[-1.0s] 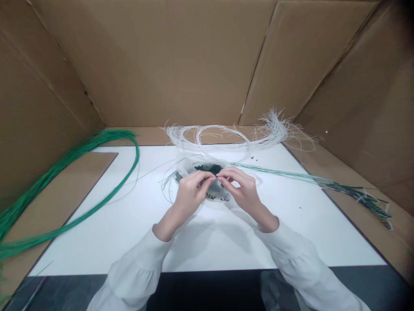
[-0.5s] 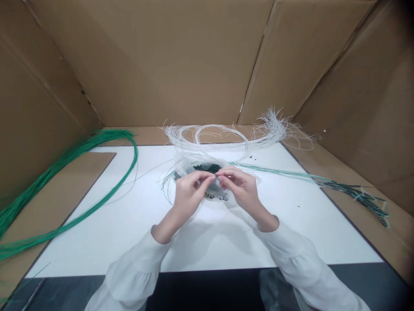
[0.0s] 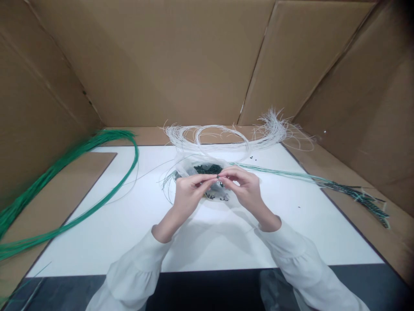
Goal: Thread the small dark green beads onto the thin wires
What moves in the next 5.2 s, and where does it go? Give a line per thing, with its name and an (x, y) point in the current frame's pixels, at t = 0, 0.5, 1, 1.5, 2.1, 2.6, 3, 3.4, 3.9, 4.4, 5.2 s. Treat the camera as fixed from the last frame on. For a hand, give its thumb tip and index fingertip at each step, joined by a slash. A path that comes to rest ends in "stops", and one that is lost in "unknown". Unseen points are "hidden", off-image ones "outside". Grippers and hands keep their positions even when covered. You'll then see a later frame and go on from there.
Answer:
thin green and white wire pair: (216, 177) (217, 175) (217, 175) (217, 174) (217, 174) (212, 172) (209, 171) (214, 173) (218, 176) stops
left hand: (214, 181)/(217, 178) (213, 179)/(215, 180) (214, 180)/(216, 178) (210, 178)/(211, 180) (212, 176)/(212, 180) (207, 174)/(207, 177) (207, 174)/(207, 174) (213, 175)/(213, 177) (218, 179)/(217, 181) stops

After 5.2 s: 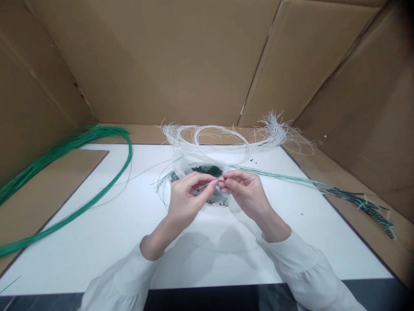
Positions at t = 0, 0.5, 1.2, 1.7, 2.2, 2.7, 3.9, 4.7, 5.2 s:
left hand: (215, 184)/(216, 184) (218, 187)/(219, 187) (218, 186)/(219, 187) (216, 186)/(217, 187) (217, 188)/(219, 191) (217, 188)/(218, 193) (215, 185)/(219, 188) stops
right hand: (225, 182)/(225, 177) (229, 183)/(228, 180) (228, 185)/(227, 181) (223, 184)/(225, 180) (222, 184)/(224, 182) (222, 184)/(223, 181) (221, 184)/(218, 181) (222, 184)/(218, 186) (222, 185)/(220, 189)

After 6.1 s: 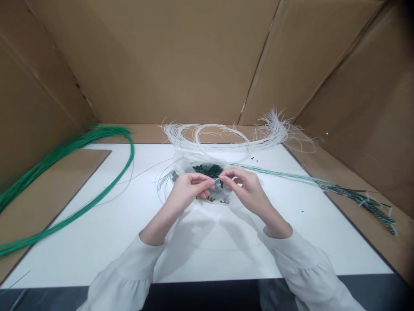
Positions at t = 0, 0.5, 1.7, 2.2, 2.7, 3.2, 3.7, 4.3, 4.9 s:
right hand: (222, 178)/(220, 181) (222, 182)/(218, 187) (229, 175)/(228, 172) (230, 174)/(229, 174) (229, 177)/(230, 171) (230, 179)/(231, 175) (227, 179)/(229, 176) stops

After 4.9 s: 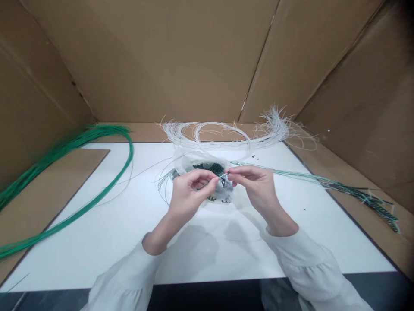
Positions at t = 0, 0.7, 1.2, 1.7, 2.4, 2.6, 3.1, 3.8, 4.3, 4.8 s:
small dark green bead: (228, 173) (223, 178) (223, 179) (223, 179) (220, 177) hidden hidden hidden hidden hidden
left hand: (217, 180)/(216, 182) (219, 181)/(219, 184) (219, 182)/(220, 184) (217, 183)/(219, 185) (221, 184)/(221, 179) (220, 183)/(220, 180) (222, 188)/(221, 185) (215, 179)/(215, 182) (211, 175)/(211, 178) (213, 178)/(213, 180)
right hand: (227, 177)/(230, 172) (225, 181)/(226, 170) (225, 181)/(225, 172) (225, 181)/(225, 172) (225, 182)/(220, 182) (224, 181)/(218, 181) (225, 186)/(223, 188) (227, 177)/(226, 179) (224, 180)/(220, 185) (225, 186)/(224, 189)

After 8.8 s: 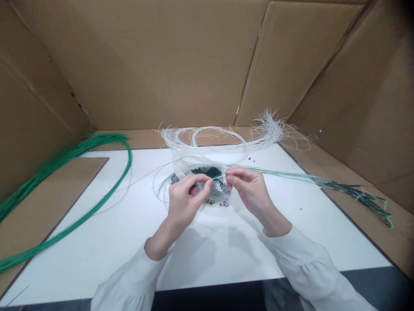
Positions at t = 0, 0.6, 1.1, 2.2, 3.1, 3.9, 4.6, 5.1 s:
thin green and white wire pair: (217, 178) (217, 177) (215, 180) (215, 182) (212, 184) (213, 181) (212, 180) (205, 174)
small dark green bead: (226, 175) (225, 174) (218, 177) (216, 180) hidden hidden hidden hidden
left hand: (209, 182)/(209, 185) (209, 182)/(209, 185) (210, 184)/(210, 186) (211, 185)/(213, 189) (207, 179)/(212, 188) (208, 186)/(210, 188) (210, 183)/(208, 184) (205, 178)/(201, 179)
right hand: (226, 178)/(227, 175) (225, 178)/(225, 175) (222, 181)/(219, 180) (221, 183)/(217, 183) (217, 183)/(218, 185) (219, 179)/(220, 182) (221, 177)/(218, 169) (218, 188)/(214, 193)

